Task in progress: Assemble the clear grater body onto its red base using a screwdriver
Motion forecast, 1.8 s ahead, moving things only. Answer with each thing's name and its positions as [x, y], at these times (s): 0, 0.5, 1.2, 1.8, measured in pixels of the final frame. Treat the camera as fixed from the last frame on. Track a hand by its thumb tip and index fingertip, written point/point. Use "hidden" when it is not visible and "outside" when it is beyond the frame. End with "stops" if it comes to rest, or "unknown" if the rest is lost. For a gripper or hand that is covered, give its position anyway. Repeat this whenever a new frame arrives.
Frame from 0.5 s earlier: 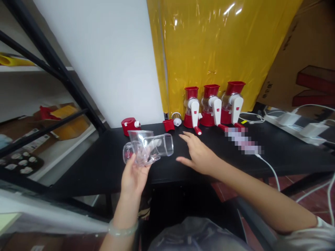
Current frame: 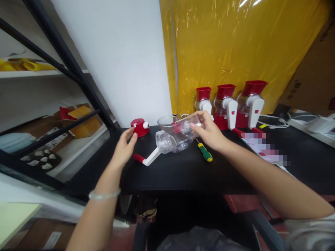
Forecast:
clear plastic grater body: [178, 133] [176, 119] [182, 118] [180, 123]
red grater base with white knob: [140, 128] [139, 126] [183, 143] [182, 146]
left hand: [138, 134]/[135, 129] [147, 130]/[137, 120] [185, 154]/[183, 132] [184, 154]/[183, 135]
right hand: [187, 126]/[192, 118] [183, 111]/[183, 100] [177, 107]/[174, 97] [172, 112]/[170, 107]

